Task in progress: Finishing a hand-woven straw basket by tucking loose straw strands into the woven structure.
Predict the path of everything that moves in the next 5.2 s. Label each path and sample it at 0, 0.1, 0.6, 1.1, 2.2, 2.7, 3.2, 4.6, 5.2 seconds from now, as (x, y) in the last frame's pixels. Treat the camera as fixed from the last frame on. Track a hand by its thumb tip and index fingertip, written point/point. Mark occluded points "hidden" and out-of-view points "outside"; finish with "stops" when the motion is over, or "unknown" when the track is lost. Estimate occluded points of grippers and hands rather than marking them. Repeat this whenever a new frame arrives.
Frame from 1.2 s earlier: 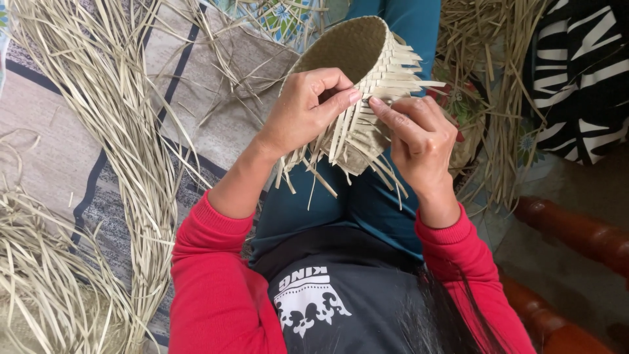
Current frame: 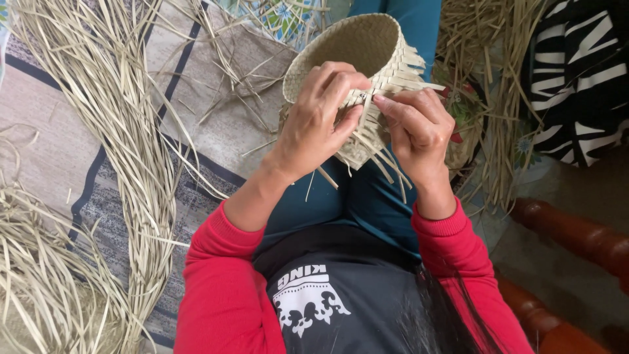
woven straw basket: (352, 84) (352, 84) (351, 80) (353, 81) (362, 83) (367, 84) (366, 87) (360, 103) (367, 98)
left hand: (359, 108)/(367, 85) (361, 110)/(370, 92) (355, 95)/(348, 91) (351, 91)/(357, 90) (347, 102)/(345, 101) (351, 96)/(347, 99) (352, 106)/(353, 93) (400, 118)/(389, 130) (384, 120)/(377, 128)
right hand: (381, 108)/(375, 100) (380, 108)/(375, 100) (380, 99)/(371, 97) (379, 96)/(371, 93) (382, 112)/(372, 100) (384, 111)/(375, 99) (390, 118)/(373, 99) (397, 127)/(399, 135) (384, 134)/(397, 129)

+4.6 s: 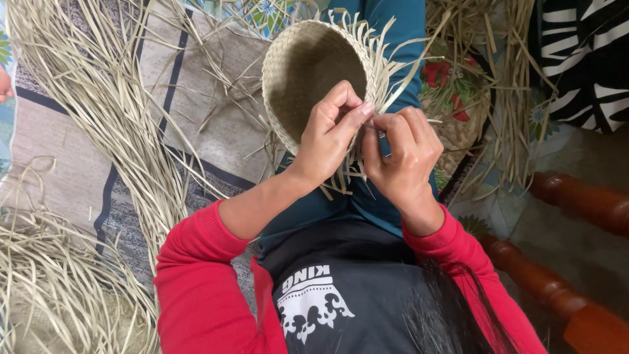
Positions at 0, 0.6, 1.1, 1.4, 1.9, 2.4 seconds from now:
thin dark metal weaving tool: (379, 133) (385, 126) (404, 95) (399, 100) (438, 97) (379, 117)
left hand: (373, 105)/(364, 119) (347, 112)/(343, 121) (341, 110)/(363, 99) (357, 118)/(354, 90) (325, 119)/(345, 99) (348, 126)/(354, 101)
right hand: (370, 116)/(372, 124) (356, 126)/(368, 118) (375, 110)/(383, 113) (372, 114)/(380, 117) (405, 106)/(407, 109) (358, 124)/(370, 125)

